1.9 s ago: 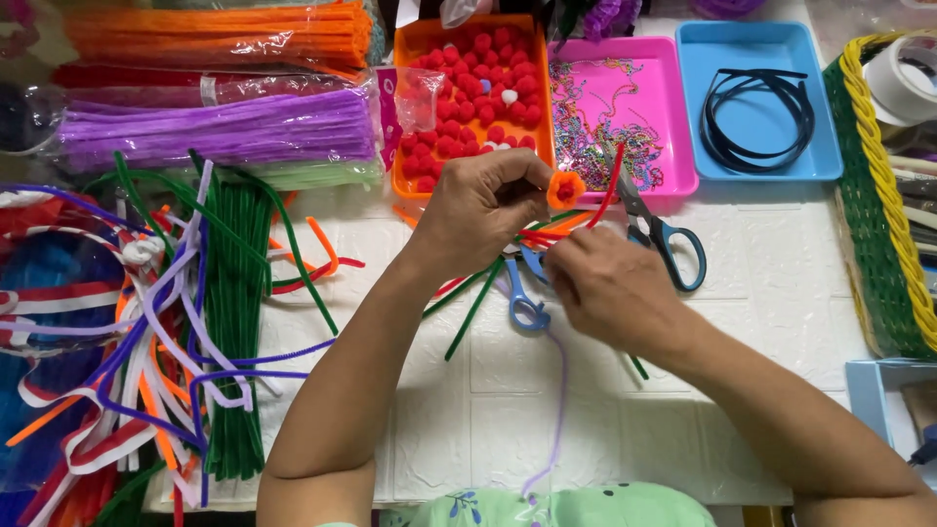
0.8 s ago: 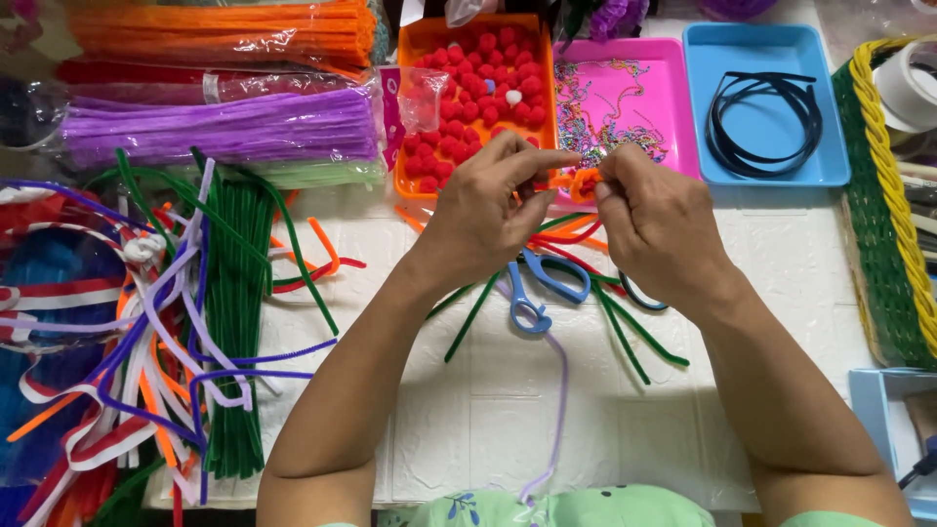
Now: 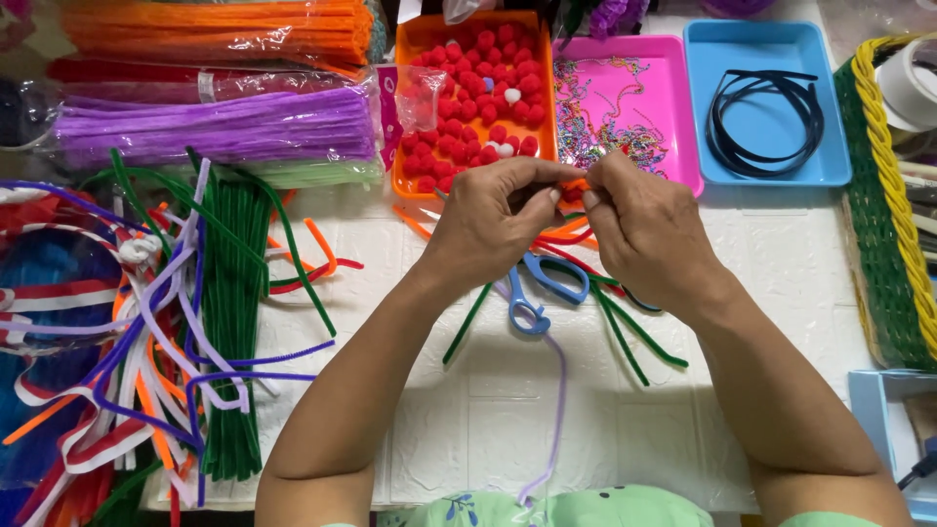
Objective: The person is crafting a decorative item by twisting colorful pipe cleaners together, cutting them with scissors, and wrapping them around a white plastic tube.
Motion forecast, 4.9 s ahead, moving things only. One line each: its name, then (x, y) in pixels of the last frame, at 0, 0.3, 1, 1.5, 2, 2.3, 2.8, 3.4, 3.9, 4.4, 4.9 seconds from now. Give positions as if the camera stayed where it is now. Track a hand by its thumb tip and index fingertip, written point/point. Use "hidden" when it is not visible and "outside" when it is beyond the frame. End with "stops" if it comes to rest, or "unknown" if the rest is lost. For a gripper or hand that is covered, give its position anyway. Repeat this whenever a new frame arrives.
orange pipe cleaner flower: (574, 189) (574, 187) (561, 186) (565, 186) (582, 179) (576, 189) (583, 192) (596, 178) (570, 177) (534, 135) (486, 181)
red pipe cleaner: (576, 239) (576, 239) (576, 239) (576, 239) (576, 239) (576, 239) (576, 239) (576, 239) (576, 239) (576, 239) (522, 257)
tangle of green, orange and red pipe cleaners: (564, 249) (564, 249) (564, 249) (564, 249) (564, 249) (564, 249) (564, 249) (564, 249) (564, 249) (564, 249) (489, 269)
left hand: (554, 195)/(578, 171) (561, 200)/(583, 170) (561, 187)/(574, 163) (563, 184)/(571, 166) (559, 164)/(586, 159) (572, 184)/(583, 168) (587, 201)/(594, 158) (581, 200)/(583, 144) (588, 195)/(592, 175) (552, 152)/(556, 151) (504, 190)/(500, 189)
right hand: (594, 192)/(594, 197) (594, 193)/(592, 198) (577, 196)/(574, 207) (585, 191)/(569, 188) (598, 186)/(607, 217) (587, 187)/(581, 220) (600, 193)/(561, 173) (606, 186)/(584, 209) (585, 194)/(566, 215) (559, 201)/(543, 188) (531, 280)/(536, 253)

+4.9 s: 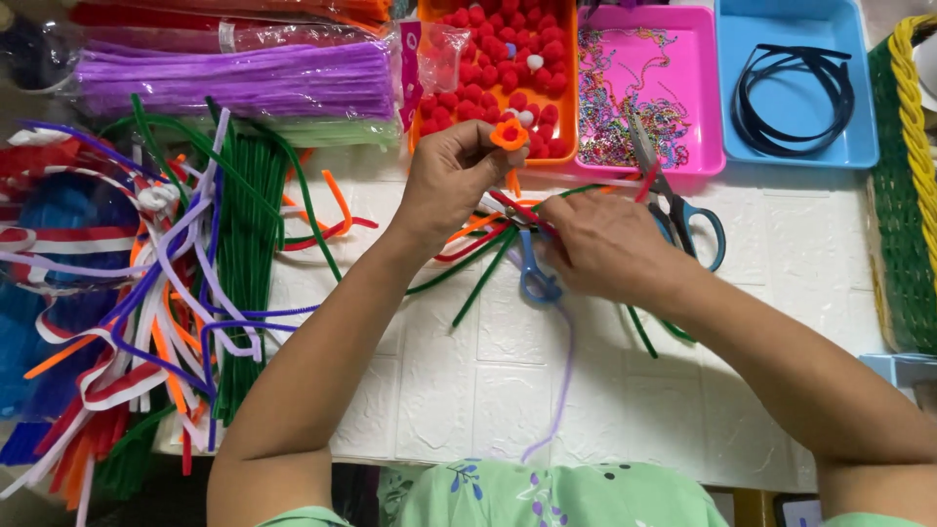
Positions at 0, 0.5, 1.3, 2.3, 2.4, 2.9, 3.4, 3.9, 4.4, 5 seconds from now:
orange pipe cleaner flower: (509, 136) (485, 133) (545, 176) (550, 194) stops
light blue scissors: (529, 231) (551, 257) (579, 316) (611, 290) (611, 290) (611, 290) (611, 290) (593, 262) (603, 248) (577, 334)
red pipe cleaner: (539, 222) (567, 252) (593, 306) (631, 247) (625, 244) (625, 240) (599, 256) (617, 145) (574, 295) (648, 85)
tangle of green, orange and red pipe cleaners: (505, 231) (533, 240) (558, 270) (602, 241) (602, 235) (585, 236) (588, 230) (597, 221) (583, 236) (583, 236)
left hand: (527, 147)/(522, 147) (497, 152)/(498, 146) (536, 192)/(533, 177) (604, 282)/(596, 264) (599, 282)/(591, 263) (542, 275)/(544, 257) (570, 280)/(561, 262) (562, 238)/(548, 234) (567, 215)/(568, 212) (544, 158)/(548, 147)
right hand: (547, 247)/(553, 220) (588, 312)/(570, 249) (645, 325)/(620, 309) (654, 229)/(659, 222) (652, 225)/(650, 214) (663, 228)/(656, 222) (629, 250)/(621, 244) (618, 326)/(614, 257) (612, 318)/(642, 263) (625, 390)/(619, 330)

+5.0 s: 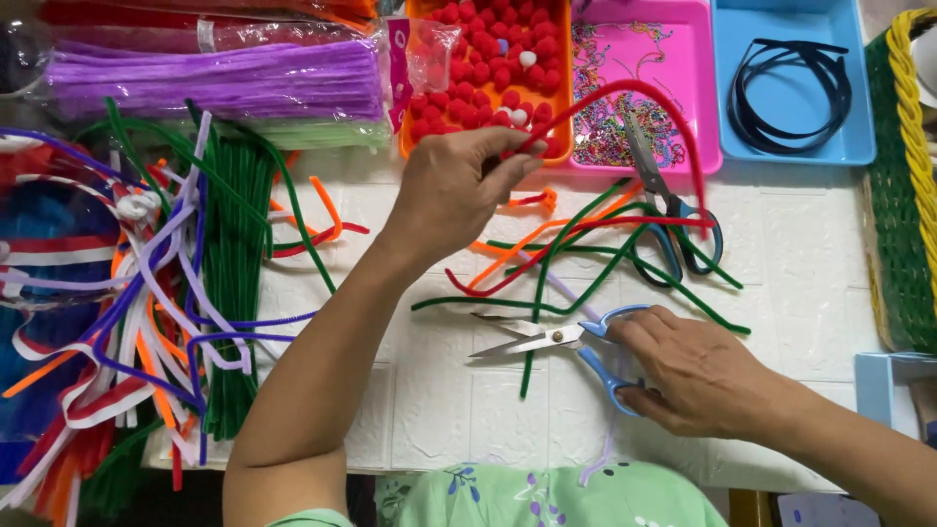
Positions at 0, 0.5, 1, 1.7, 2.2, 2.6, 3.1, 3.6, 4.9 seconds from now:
black and teal scissors: (659, 198) (659, 198) (659, 198) (659, 198) (659, 198) (659, 198) (698, 220) (720, 210) (720, 210)
red pipe cleaner: (641, 86) (576, 171) (590, 159) (703, 113) (730, 100) (691, 117) (654, 141) (733, 130) (567, 165)
white plastic tube: (587, 185) (587, 185) (587, 185) (587, 185) (587, 185) (587, 185) (571, 178) (546, 104) (533, 101)
left hand: (536, 161)/(539, 150) (557, 199)/(564, 201) (519, 171)/(528, 165) (526, 176)/(536, 195) (534, 177)/(545, 199) (535, 169)/(547, 192) (511, 177)/(526, 193) (530, 132)/(512, 133) (534, 113)/(550, 142)
right hand: (620, 393)/(613, 331) (596, 213)/(575, 181) (613, 175)/(599, 194) (709, 136)/(701, 150) (724, 122)/(710, 129) (692, 128)/(688, 131) (674, 164)/(675, 110) (730, 143)/(737, 118) (719, 88)/(710, 117)

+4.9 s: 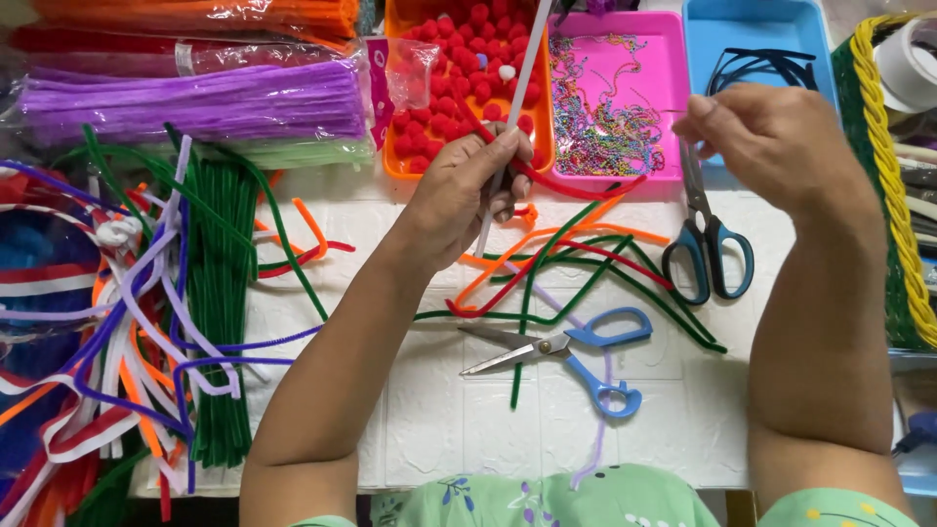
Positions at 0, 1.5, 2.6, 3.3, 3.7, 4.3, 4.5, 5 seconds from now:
red pipe cleaner: (549, 181) (560, 183) (546, 177) (546, 152) (600, 205) (601, 201) (599, 202) (592, 197)
white plastic tube: (512, 120) (521, 116) (515, 122) (530, 119) (564, 142) (593, 179) (589, 189) (599, 229)
left hand: (514, 132)/(530, 160) (522, 135)/(537, 157) (516, 137)/(535, 162) (534, 142)/(541, 150) (540, 189)/(563, 144) (536, 214)/(574, 172) (549, 177)/(580, 173) (572, 212)/(578, 203)

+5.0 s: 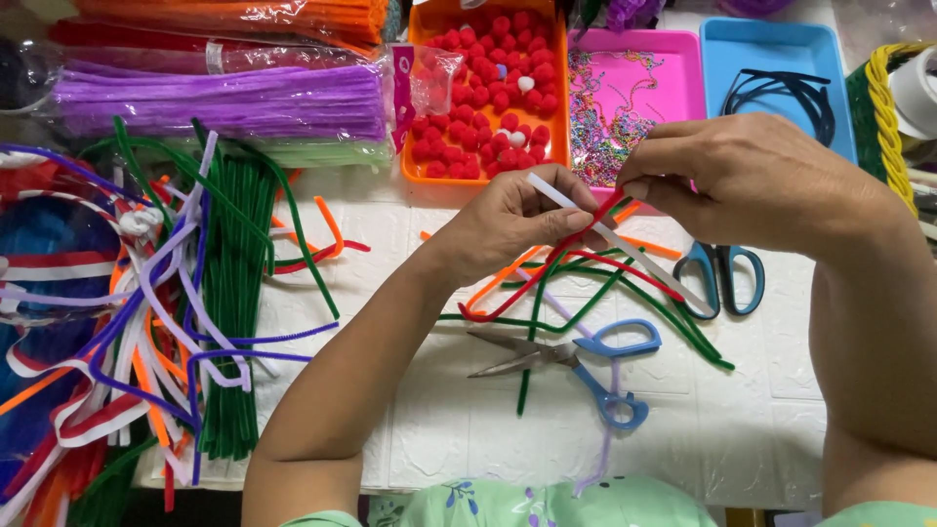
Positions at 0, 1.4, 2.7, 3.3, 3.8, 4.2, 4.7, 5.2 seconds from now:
red pipe cleaner: (606, 206) (601, 182) (615, 207) (594, 181) (574, 202) (598, 205) (596, 196) (580, 192)
white plastic tube: (612, 237) (623, 203) (588, 206) (575, 185) (541, 173) (568, 189) (572, 191) (545, 177)
left hand: (588, 220)/(593, 211) (574, 184)/(573, 161) (590, 208)/(604, 200) (587, 202)/(582, 170) (575, 180)/(564, 165) (588, 204)/(579, 187) (593, 204)/(586, 179) (584, 187)/(575, 174)
right hand: (638, 187)/(644, 194) (603, 203)/(582, 189) (643, 179)/(639, 181) (599, 184)/(576, 193) (569, 252)/(591, 256) (629, 216)/(634, 224) (613, 189)/(595, 209) (585, 238)/(602, 254)

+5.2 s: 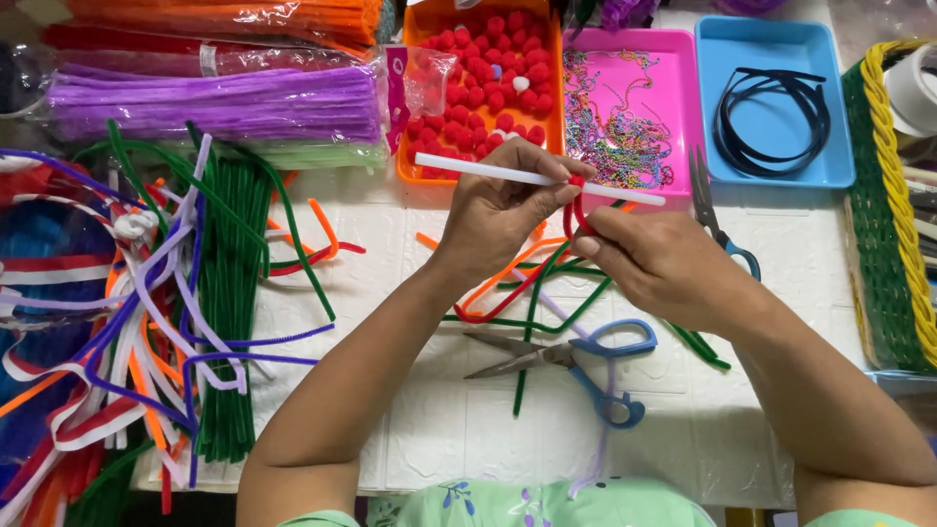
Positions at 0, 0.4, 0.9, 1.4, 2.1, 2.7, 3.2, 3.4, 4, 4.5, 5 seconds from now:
red pipe cleaner: (575, 193) (598, 211) (577, 184) (579, 191) (580, 194) (579, 175) (594, 207) (601, 205) (594, 196) (603, 202) (591, 172)
white plastic tube: (540, 179) (565, 201) (546, 175) (539, 183) (548, 183) (536, 171) (541, 204) (545, 209) (552, 190) (573, 194) (557, 178)
left hand: (579, 189)/(570, 175) (587, 214)/(580, 199) (566, 186)/(556, 171) (578, 189)/(569, 178) (572, 188)/(564, 175) (563, 181)/(564, 150) (571, 211)/(582, 221) (573, 217)/(592, 208) (581, 211)/(588, 179) (581, 210)/(591, 178) (579, 190)/(576, 154)
right hand: (581, 240)/(598, 255) (630, 194)/(645, 215) (582, 203)/(574, 231) (583, 236)/(601, 254) (591, 204)/(578, 213) (607, 223)/(627, 235) (604, 186)/(602, 208) (608, 178)/(589, 192) (623, 181)/(619, 195) (628, 194)/(614, 224) (596, 190)/(572, 219)

